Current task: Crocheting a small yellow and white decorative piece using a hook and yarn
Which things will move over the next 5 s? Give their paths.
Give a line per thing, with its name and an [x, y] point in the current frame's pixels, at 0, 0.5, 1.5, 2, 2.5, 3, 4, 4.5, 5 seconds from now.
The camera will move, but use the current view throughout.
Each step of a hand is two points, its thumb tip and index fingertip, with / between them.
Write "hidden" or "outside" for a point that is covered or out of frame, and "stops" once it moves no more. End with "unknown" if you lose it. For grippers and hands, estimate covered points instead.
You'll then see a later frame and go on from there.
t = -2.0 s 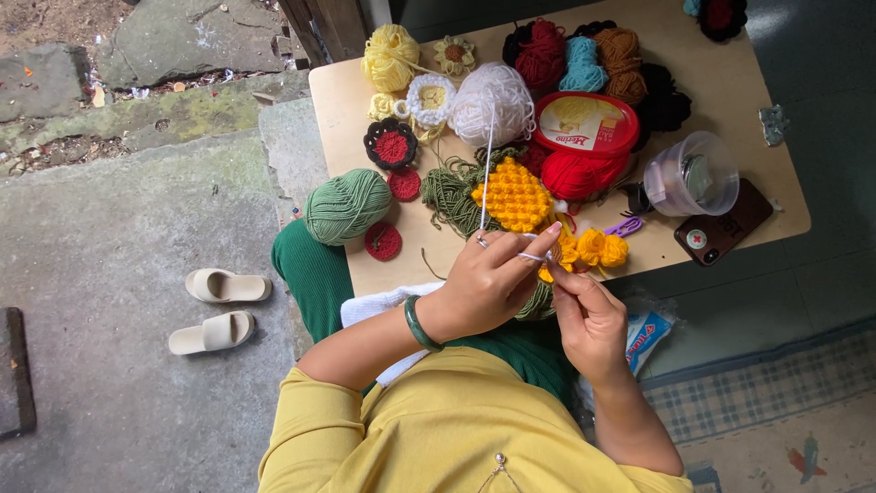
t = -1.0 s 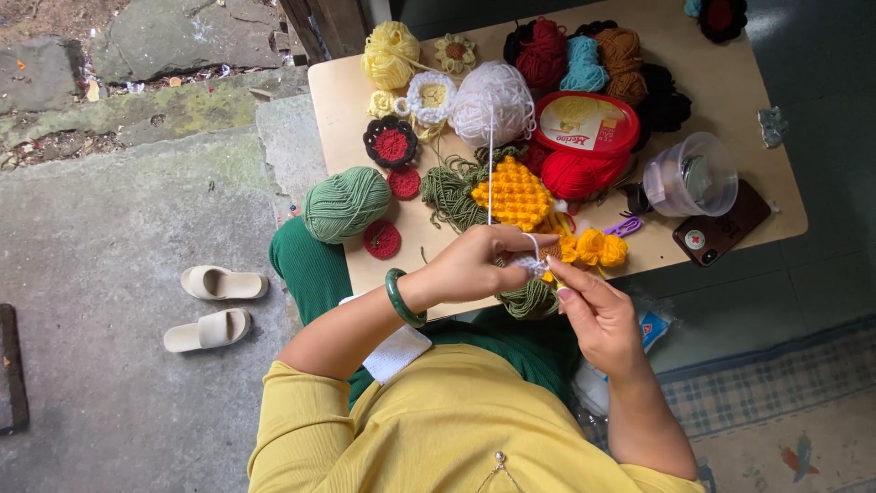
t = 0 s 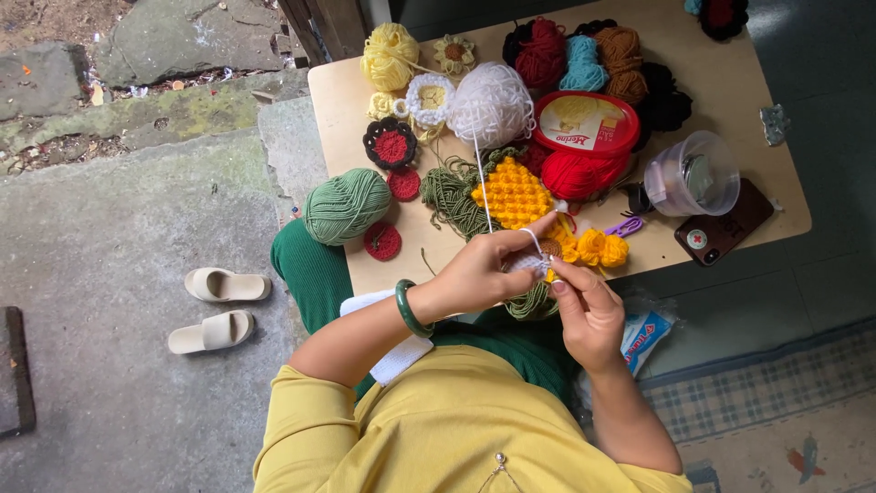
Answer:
yellow-handled crochet hook: [550, 273] [551, 288] [546, 276] [554, 269] [543, 273] [563, 279] [556, 285] [567, 285] [549, 278]
white crocheted strip: [531, 267] [522, 272] [388, 329] [386, 315] [530, 269] [539, 273] [523, 267] [546, 279] [387, 337]
left hand: [530, 278]/[557, 228] [512, 278]/[546, 268] [535, 270]/[540, 268] [553, 273]/[553, 264] [521, 278]/[533, 271] [532, 287]/[554, 237] [516, 277]/[534, 276] [539, 282]/[565, 265] [532, 281]/[543, 274]
right hand: [555, 281]/[551, 260] [559, 305]/[551, 291] [571, 299]/[546, 276] [562, 287]/[557, 266] [569, 293]/[539, 271] [572, 299]/[558, 271] [560, 291]/[556, 279] [574, 295]/[563, 272] [574, 301]/[551, 280]

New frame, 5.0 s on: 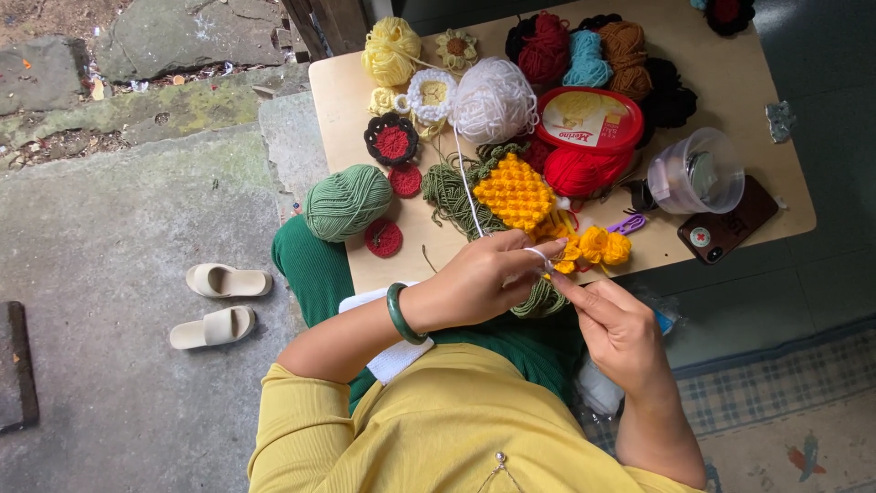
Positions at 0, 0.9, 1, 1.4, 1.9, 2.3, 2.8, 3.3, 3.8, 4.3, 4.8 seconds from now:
yellow-handled crochet hook: [550, 277] [558, 270] [554, 274] [545, 271] [566, 277] [568, 269] [558, 281] [561, 295] [553, 284] [559, 272] [546, 273]
white crocheted strip: [387, 336] [386, 314] [539, 265] [532, 267] [543, 271] [391, 349] [526, 266] [535, 286] [391, 349] [384, 317] [530, 267]
left hand: [533, 280]/[544, 272] [548, 273]/[562, 244] [543, 277]/[554, 255] [520, 274]/[544, 258] [530, 280]/[561, 236] [556, 267]/[585, 222] [523, 280]/[543, 267] [537, 297]/[563, 277] [531, 287]/[545, 279] [550, 274]/[552, 269] [522, 277]/[543, 259]
right hand: [575, 299]/[552, 278] [564, 287]/[563, 263] [559, 287]/[558, 265] [573, 293]/[541, 268] [577, 299]/[563, 271] [581, 282]/[571, 258] [560, 290]/[558, 272] [571, 306]/[560, 280] [578, 305]/[554, 284] [568, 292]/[558, 269] [566, 289]/[544, 269]

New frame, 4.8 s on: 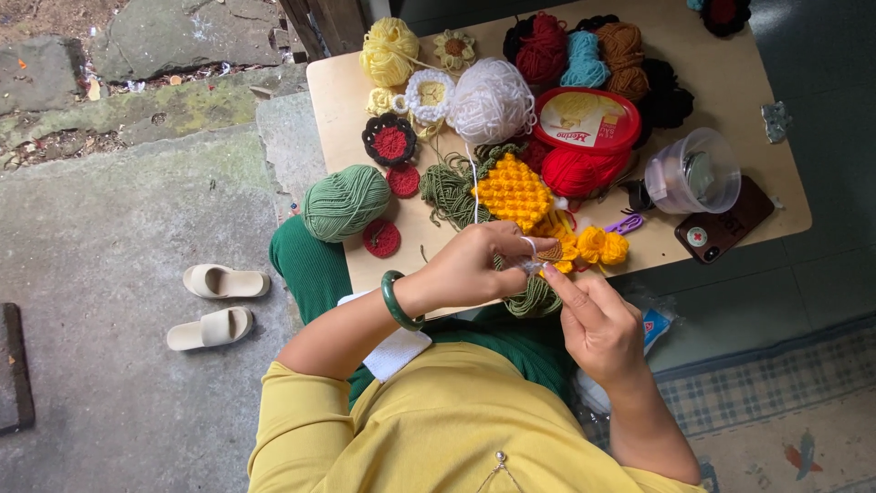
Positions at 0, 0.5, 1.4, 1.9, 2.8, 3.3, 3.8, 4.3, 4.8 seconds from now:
yellow-handled crochet hook: [545, 273] [565, 278] [556, 283] [563, 296] [551, 272] [547, 266] [550, 268] [537, 268] [561, 279]
white crocheted strip: [530, 267] [543, 270] [521, 268] [535, 283] [386, 310] [385, 308] [383, 306] [528, 266] [542, 275]
left hand: [521, 277]/[543, 259] [541, 280]/[565, 248] [521, 285]/[545, 260] [540, 300]/[562, 272] [541, 265]/[562, 242] [539, 259]/[560, 229] [543, 263]/[557, 231] [517, 272]/[535, 257] [544, 291]/[563, 249]
right hand: [565, 289]/[543, 269] [575, 298]/[561, 270] [562, 295]/[558, 277] [569, 307]/[557, 281] [563, 294]/[549, 270] [554, 289]/[544, 267] [554, 281]/[551, 260] [562, 288]/[535, 264] [570, 299]/[558, 269]

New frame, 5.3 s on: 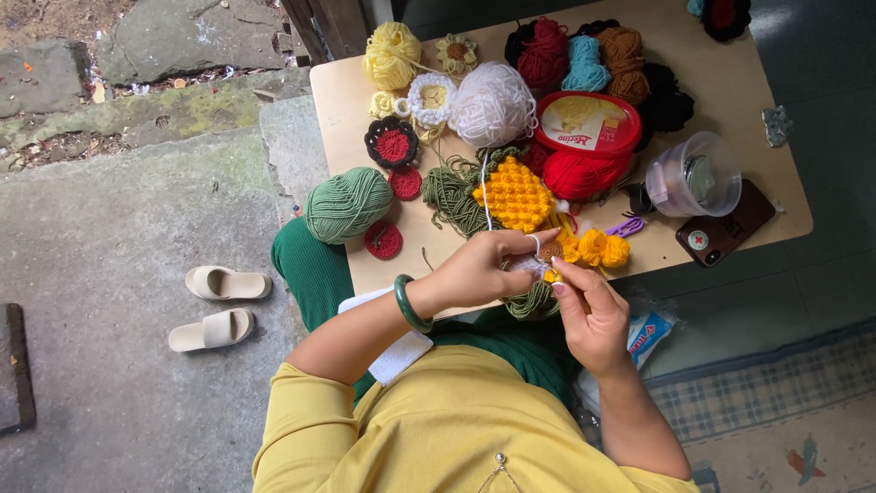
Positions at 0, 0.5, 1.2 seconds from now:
yellow-handled crochet hook: [552, 274] [557, 297] [575, 276]
white crocheted strip: [527, 267] [521, 272] [545, 267]
left hand: [530, 282]/[546, 260] [518, 283]/[539, 265] [545, 293]/[560, 253]
right hand: [555, 283]/[552, 260] [566, 307]/[556, 293] [585, 286]/[575, 256]

